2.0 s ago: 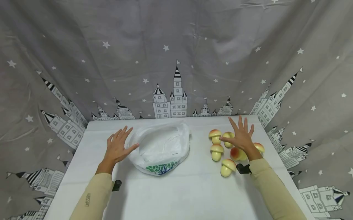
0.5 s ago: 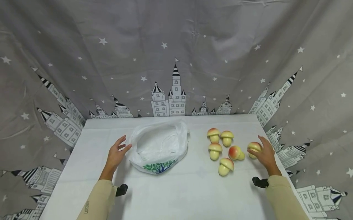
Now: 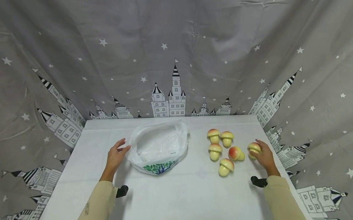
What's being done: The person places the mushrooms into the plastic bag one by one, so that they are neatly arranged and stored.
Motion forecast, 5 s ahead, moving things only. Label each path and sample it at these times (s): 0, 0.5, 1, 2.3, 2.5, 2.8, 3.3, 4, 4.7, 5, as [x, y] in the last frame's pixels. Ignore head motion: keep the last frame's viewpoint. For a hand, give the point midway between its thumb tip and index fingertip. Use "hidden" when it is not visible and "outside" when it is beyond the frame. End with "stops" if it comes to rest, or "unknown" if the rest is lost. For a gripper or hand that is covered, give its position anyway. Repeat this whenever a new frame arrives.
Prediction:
yellow toy mushroom with red cap: [254, 150] [255, 151] [255, 151] [250, 141] [247, 139] [238, 136] [225, 133] [207, 134] [193, 135] [185, 135]
right hand: [247, 146] [250, 147] [251, 147] [247, 137] [242, 135] [233, 132] [219, 128] [201, 130] [187, 131] [180, 132]

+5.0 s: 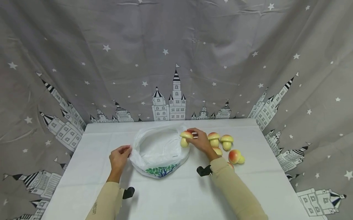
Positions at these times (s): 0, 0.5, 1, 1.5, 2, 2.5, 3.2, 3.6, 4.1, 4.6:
yellow toy mushroom with red cap: [186, 138] [173, 141] [163, 144] [156, 148] [149, 153] [147, 156] stops
right hand: [180, 134] [168, 137] [157, 140] [150, 145] [143, 150] [141, 153] [140, 154] [140, 153] [149, 147] [163, 143]

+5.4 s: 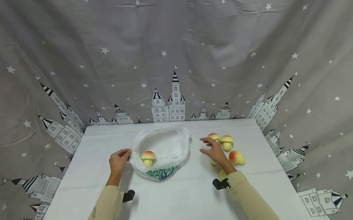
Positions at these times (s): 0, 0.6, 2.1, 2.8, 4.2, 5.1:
yellow toy mushroom with red cap: [213, 159] [213, 159] [215, 156] [212, 152] [187, 144] [169, 145]
right hand: [194, 144] [207, 147] [209, 150] [205, 147] [180, 140] [164, 142]

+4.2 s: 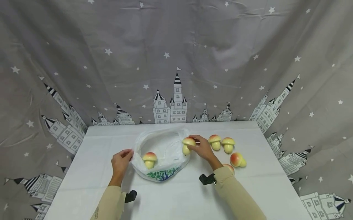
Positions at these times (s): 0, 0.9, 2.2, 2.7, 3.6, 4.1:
yellow toy mushroom with red cap: [188, 145] [170, 146] [163, 157] stops
right hand: [182, 141] [165, 143] [156, 154] [155, 156] [160, 150] [172, 146]

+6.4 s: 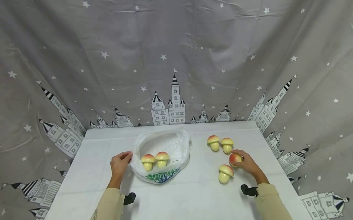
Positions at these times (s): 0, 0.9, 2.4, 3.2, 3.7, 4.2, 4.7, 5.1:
yellow toy mushroom with red cap: [236, 160] [238, 160] [222, 149] [200, 148] [189, 145] [179, 148] [175, 153] [174, 155]
right hand: [225, 157] [230, 156] [216, 144] [194, 144] [182, 141] [174, 144] [168, 149] [168, 152]

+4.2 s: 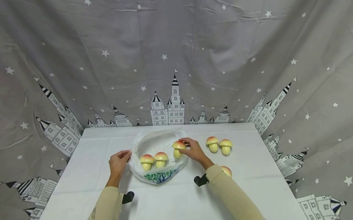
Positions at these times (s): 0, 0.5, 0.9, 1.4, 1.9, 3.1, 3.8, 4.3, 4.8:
yellow toy mushroom with red cap: [178, 149] [174, 153] [173, 156] stops
right hand: [173, 145] [167, 150] [167, 153] [167, 154] [169, 148] [199, 136] [204, 138] stops

